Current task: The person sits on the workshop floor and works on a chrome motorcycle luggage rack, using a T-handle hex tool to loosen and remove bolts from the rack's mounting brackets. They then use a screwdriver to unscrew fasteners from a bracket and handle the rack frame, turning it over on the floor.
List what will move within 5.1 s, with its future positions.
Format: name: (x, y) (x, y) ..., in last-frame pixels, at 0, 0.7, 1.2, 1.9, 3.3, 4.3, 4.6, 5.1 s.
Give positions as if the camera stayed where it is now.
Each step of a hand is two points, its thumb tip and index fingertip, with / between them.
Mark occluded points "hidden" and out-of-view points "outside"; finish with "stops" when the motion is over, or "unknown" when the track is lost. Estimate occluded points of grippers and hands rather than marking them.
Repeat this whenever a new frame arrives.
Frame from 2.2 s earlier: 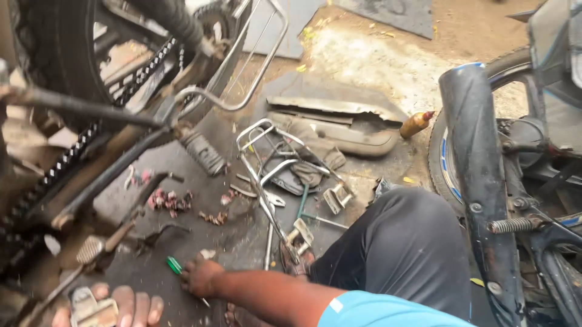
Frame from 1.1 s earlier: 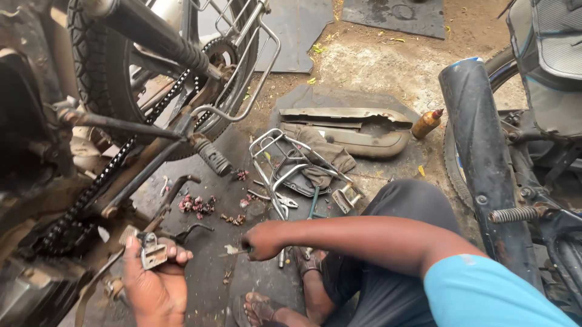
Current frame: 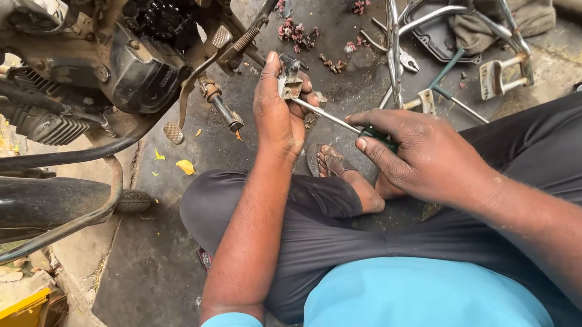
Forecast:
green-handled screwdriver: (361, 133) (363, 133) (363, 132) (357, 146) (333, 152) (329, 207) (324, 209) (322, 205)
small metal latch bracket: (290, 81) (291, 83) (291, 82) (295, 85) (275, 98) (264, 167) stops
left hand: (269, 56)/(287, 68) (269, 60)/(290, 67) (268, 60)/(289, 69) (273, 67)/(292, 75) (252, 80)/(269, 91) (240, 149)/(257, 158) (238, 160)/(256, 162) (240, 155)/(256, 161)
right hand: (360, 145)/(354, 119) (362, 149)/(355, 121) (363, 150)/(355, 122) (356, 142)/(333, 131) (332, 158)/(320, 140) (324, 207)/(310, 194) (318, 209)/(304, 203) (322, 213)/(303, 196)

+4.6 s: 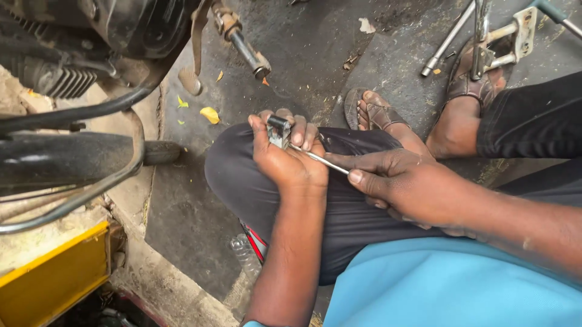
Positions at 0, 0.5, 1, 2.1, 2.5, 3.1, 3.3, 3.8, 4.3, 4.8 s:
green-handled screwdriver: (353, 174) (351, 170) (341, 160) outside outside outside outside (447, 54) (480, 47) outside
small metal latch bracket: (278, 131) (277, 130) (278, 126) (386, 46) (412, 64) (383, 50) (339, 34) (299, 33) (327, 33) (339, 39)
left hand: (247, 118)/(269, 120) (248, 112)/(269, 118) (252, 112)/(270, 114) (348, 0)/(414, 34) (387, 14)/(439, 50) (358, 20)/(394, 33) (311, 17)/(349, 24) (267, 16)/(304, 20) (294, 7)/(326, 11) (313, 10)/(336, 22)
right hand: (346, 176)/(329, 167) (350, 180)/(328, 158) (356, 183)/(325, 149) (457, 40)/outside (445, 44)/(445, 14) (461, 21)/outside (471, 28)/outside (489, 90)/(467, 41) (565, 85)/outside outside

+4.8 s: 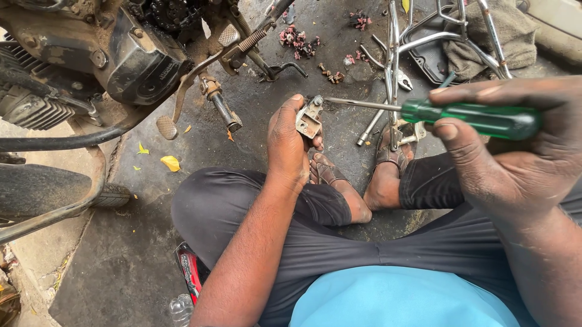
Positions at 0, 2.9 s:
left hand: (294, 98)/(308, 108) (253, 305)/(252, 307)
right hand: (448, 120)/(488, 96) (454, 90)/(447, 89)

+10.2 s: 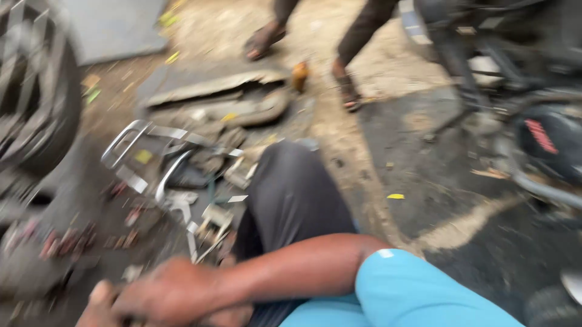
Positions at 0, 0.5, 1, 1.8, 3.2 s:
green-handled screwdriver: hidden (153, 279) (134, 324) outside (105, 304)
small metal latch bracket: hidden (130, 295) (176, 284) (45, 325) (92, 314)
left hand: (113, 318)/(132, 304) (81, 271)/(141, 267) (141, 260)/(187, 265) outside/(32, 311) (37, 295)/(85, 289)
right hand: outside/(117, 315) (167, 236)/(159, 234) (161, 314)/(167, 296) outside/(92, 313) (116, 316)/(105, 298)

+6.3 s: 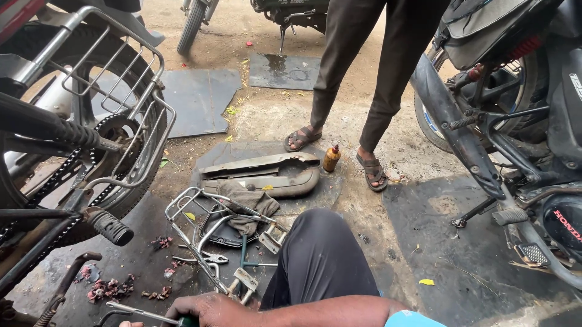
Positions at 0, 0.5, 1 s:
green-handled screwdriver: (178, 322) (175, 325) outside
right hand: outside/(171, 323) outside/(172, 325) outside

